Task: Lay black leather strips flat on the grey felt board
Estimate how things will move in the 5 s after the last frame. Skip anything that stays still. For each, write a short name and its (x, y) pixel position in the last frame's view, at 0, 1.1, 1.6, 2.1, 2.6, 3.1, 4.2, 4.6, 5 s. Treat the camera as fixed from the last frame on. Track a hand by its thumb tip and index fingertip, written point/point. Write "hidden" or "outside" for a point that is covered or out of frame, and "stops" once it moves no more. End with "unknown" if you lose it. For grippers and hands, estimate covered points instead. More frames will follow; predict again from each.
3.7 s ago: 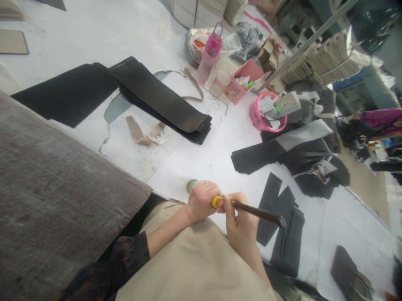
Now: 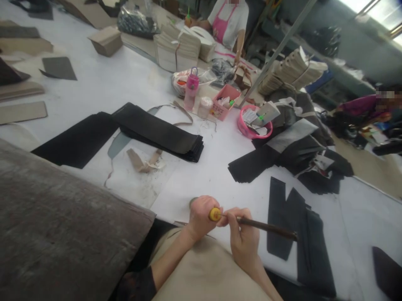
long dark pointed metal tool: (259, 225) (253, 222) (245, 229) (240, 222) (241, 218) (274, 248) (249, 224) (250, 223) (250, 228)
right hand: (231, 214)/(227, 220) (223, 212)/(222, 217) (218, 212)/(216, 219) (215, 213)/(216, 221) (217, 214)/(218, 222) (238, 226)/(238, 233) (220, 215)/(219, 221) (220, 213)/(219, 220) (218, 217)/(218, 221)

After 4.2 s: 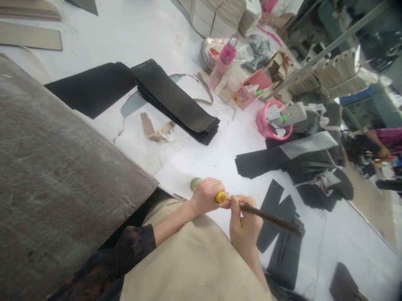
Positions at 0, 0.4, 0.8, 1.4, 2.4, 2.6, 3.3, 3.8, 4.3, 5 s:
long dark pointed metal tool: (264, 215) (265, 214) (262, 219) (254, 217) (267, 221) (263, 218) (257, 221) (250, 213) (290, 239) (271, 230)
right hand: (233, 199)/(230, 204) (234, 198)/(231, 203) (230, 200)/(229, 204) (228, 198)/(226, 205) (234, 202)/(232, 206) (233, 201)/(230, 205) (231, 200)/(227, 206) (231, 198)/(228, 206) (259, 214)/(256, 220) (240, 210)/(237, 216)

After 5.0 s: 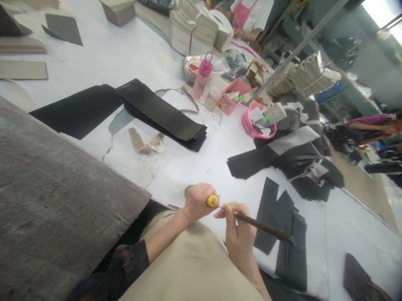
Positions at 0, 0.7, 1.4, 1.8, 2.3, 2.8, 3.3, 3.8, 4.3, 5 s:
long dark pointed metal tool: (256, 223) (251, 223) (253, 222) (251, 225) (246, 221) (245, 226) (257, 222) (252, 217) (247, 220) (241, 215)
right hand: (227, 209)/(225, 215) (222, 208)/(221, 213) (223, 206)/(221, 210) (221, 205)/(219, 210) (219, 203)/(215, 208) (223, 209)/(219, 213) (228, 206)/(226, 211) (223, 203)/(221, 208) (220, 202)/(217, 207) (224, 203)/(221, 209)

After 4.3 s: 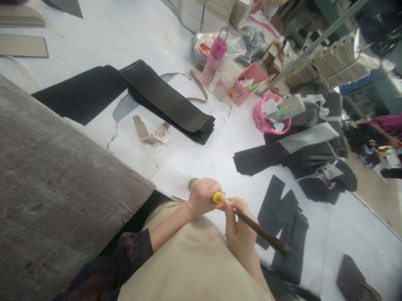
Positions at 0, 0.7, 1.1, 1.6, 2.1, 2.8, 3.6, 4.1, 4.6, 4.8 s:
long dark pointed metal tool: (256, 227) (249, 222) (278, 226) (266, 220) (259, 221) (257, 221) (261, 216) (253, 210) (334, 265) (280, 236)
right hand: (226, 204)/(223, 209) (231, 206)/(227, 211) (242, 206)/(239, 211) (236, 203)/(233, 209) (229, 202)/(227, 207) (234, 204)/(232, 209) (231, 200)/(228, 205) (225, 197)/(224, 204) (258, 212)/(260, 218) (244, 211)/(242, 217)

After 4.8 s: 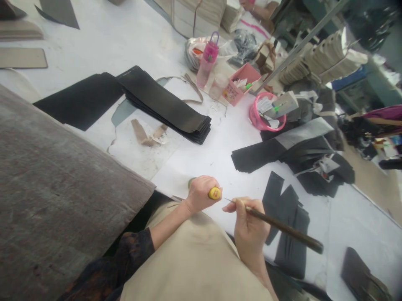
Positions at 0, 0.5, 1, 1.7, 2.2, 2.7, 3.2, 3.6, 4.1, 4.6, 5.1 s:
long dark pointed metal tool: (272, 222) (260, 216) (255, 217) (251, 221) (257, 222) (255, 218) (256, 219) (257, 219) (257, 219) (248, 225) (239, 215)
right hand: (239, 202)/(237, 208) (230, 201)/(228, 205) (225, 200)/(224, 204) (231, 203)/(229, 207) (226, 203)/(224, 207) (223, 201)/(223, 205) (224, 201)/(223, 204) (224, 201)/(223, 202) (223, 201)/(223, 202) (221, 199)/(217, 203) (218, 195)/(215, 202)

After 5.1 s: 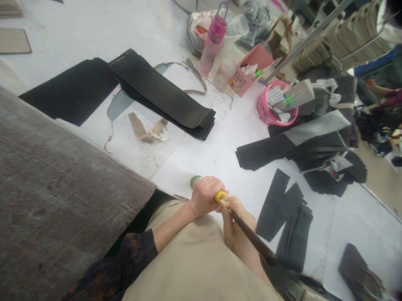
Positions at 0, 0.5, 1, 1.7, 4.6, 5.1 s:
green bottle with yellow cap: (207, 190) (207, 191) (209, 195) (223, 184) (248, 137) (248, 137)
long dark pointed metal tool: (248, 232) (266, 249) (277, 201) (250, 187) hidden hidden
left hand: (227, 192)/(222, 195) (227, 194)/(224, 199) (231, 198)/(229, 202) (256, 188)/(257, 195) unknown
right hand: (224, 205)/(221, 213) (246, 224)/(242, 231) (263, 198)/(256, 207) (246, 187)/(245, 189) (260, 167)/(254, 163) (257, 204)/(248, 202)

